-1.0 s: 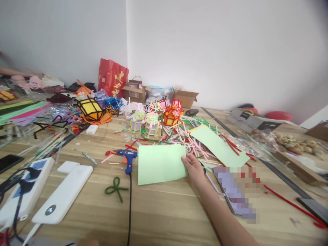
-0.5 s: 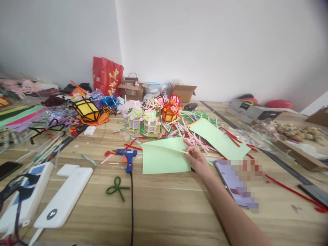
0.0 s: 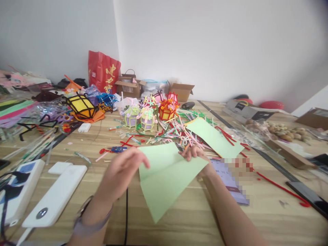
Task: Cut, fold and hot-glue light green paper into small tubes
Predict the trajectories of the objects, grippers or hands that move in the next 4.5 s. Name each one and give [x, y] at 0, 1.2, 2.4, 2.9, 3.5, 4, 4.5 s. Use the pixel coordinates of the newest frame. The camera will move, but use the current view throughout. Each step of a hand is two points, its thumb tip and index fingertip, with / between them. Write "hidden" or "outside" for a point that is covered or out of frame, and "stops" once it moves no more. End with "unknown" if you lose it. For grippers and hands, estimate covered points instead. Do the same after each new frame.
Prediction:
light green paper sheet: [167, 178] [165, 171] [155, 148] [160, 148] [167, 181] [164, 181] [160, 184]
black scissors: hidden [190, 156] [191, 159] [196, 158] [202, 164] [207, 169] [188, 165]
left hand: [149, 156]/[153, 164] [164, 156]/[162, 143] [150, 148]/[148, 148] [154, 148]/[152, 148] [157, 167]/[154, 170] [160, 159]/[158, 162] [148, 165]/[145, 170]
right hand: [193, 155]/[194, 158] [178, 168]/[180, 171] [193, 163]/[189, 154] [193, 155]/[187, 151] [193, 158]/[187, 156] [172, 165]/[171, 162] [189, 163]/[188, 160]

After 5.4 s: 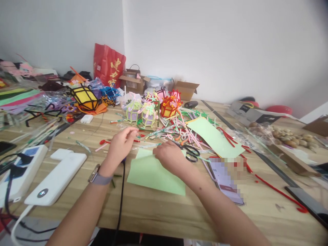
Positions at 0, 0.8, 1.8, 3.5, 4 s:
light green paper sheet: [155, 174] [151, 175] [157, 175] [167, 195] [168, 203]
left hand: [138, 133]/[140, 133] [147, 159]/[151, 153] [139, 166]/[144, 169] [148, 168]/[152, 167] [158, 173]/[166, 166]
right hand: [159, 155]/[157, 157] [161, 170]/[159, 174] [154, 182]/[151, 180] [173, 225]/[153, 196] [179, 232]/[159, 205]

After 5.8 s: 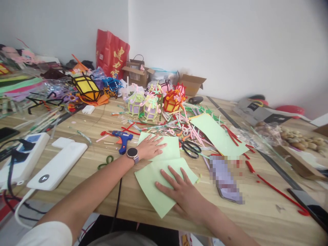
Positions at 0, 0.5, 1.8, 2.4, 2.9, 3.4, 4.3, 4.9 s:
light green paper sheet: [164, 183] [168, 181] [206, 163] [149, 169] [153, 162] [151, 164] [164, 155] [164, 153]
light green paper sheet: [160, 146] [159, 147] hidden hidden [161, 139] stops
left hand: [162, 151]/[166, 145] [169, 157]/[174, 153] unknown
right hand: [174, 202]/[155, 182] [176, 203]/[163, 184] [218, 181]/[203, 167] [170, 165]/[156, 166] [163, 180]/[150, 178] [160, 191]/[148, 183] [177, 152]/[176, 147] [180, 150]/[179, 150]

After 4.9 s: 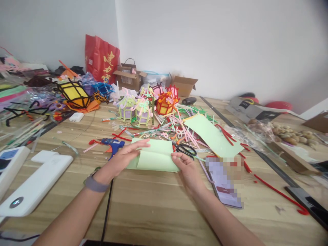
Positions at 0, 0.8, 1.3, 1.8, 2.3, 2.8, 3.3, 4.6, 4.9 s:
light green paper sheet: [156, 160] [158, 160] [158, 160] [157, 154] [159, 153] [150, 112] [143, 120] [141, 119] [147, 124]
left hand: [142, 152]/[148, 148] [151, 151]/[147, 155] [147, 150]/[145, 152] [145, 147]/[143, 151] [148, 148]/[145, 152] [141, 146]/[139, 143] [143, 151]/[144, 147] [144, 152]/[146, 149] [136, 143]/[137, 141]
right hand: [172, 156]/[172, 156] [175, 155]/[173, 155] [171, 158]/[169, 158] [176, 153]/[177, 155] [174, 154]/[176, 161] [158, 113]/[159, 117] [146, 114]/[148, 117] [147, 112]/[148, 116] [161, 124]/[166, 130]

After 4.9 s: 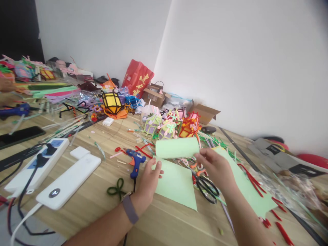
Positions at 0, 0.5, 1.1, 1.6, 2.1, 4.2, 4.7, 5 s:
light green paper sheet: [177, 148] [185, 175] [185, 175] [183, 178] [182, 180] [186, 174] [191, 177] [188, 178]
left hand: [162, 164]/[160, 160] [169, 167]/[166, 167] [172, 169]/[168, 174] [174, 170]/[167, 176] [173, 169]/[166, 175] [176, 179]/[176, 183] [175, 177]/[175, 183] [172, 174]/[171, 180]
right hand: [193, 153]/[197, 160] [203, 183]/[203, 188] [201, 185]/[202, 191] [199, 184]/[199, 192] [202, 184]/[203, 195] [210, 183]/[205, 188] stops

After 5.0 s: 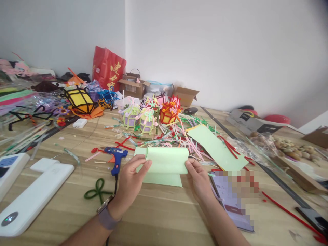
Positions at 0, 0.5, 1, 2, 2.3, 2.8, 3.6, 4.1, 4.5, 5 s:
light green paper sheet: [167, 161] [164, 161] [164, 167] [164, 166] [166, 168] [162, 174] [159, 181] [157, 173] stops
left hand: [150, 161]/[150, 167] [150, 160]/[149, 167] [152, 162]/[145, 170] [152, 161]/[145, 170] [155, 164]/[150, 169] [169, 196]/[166, 195] [144, 204]/[146, 211] [145, 189]/[145, 196] [142, 190]/[143, 196] [143, 186]/[142, 192]
right hand: [186, 161]/[185, 165] [184, 160]/[182, 165] [182, 161]/[183, 168] [183, 160]/[184, 168] [187, 158]/[185, 154] [180, 193]/[173, 196] [179, 210]/[176, 209] [175, 192]/[175, 199] [172, 195]/[171, 199] [170, 189]/[170, 194]

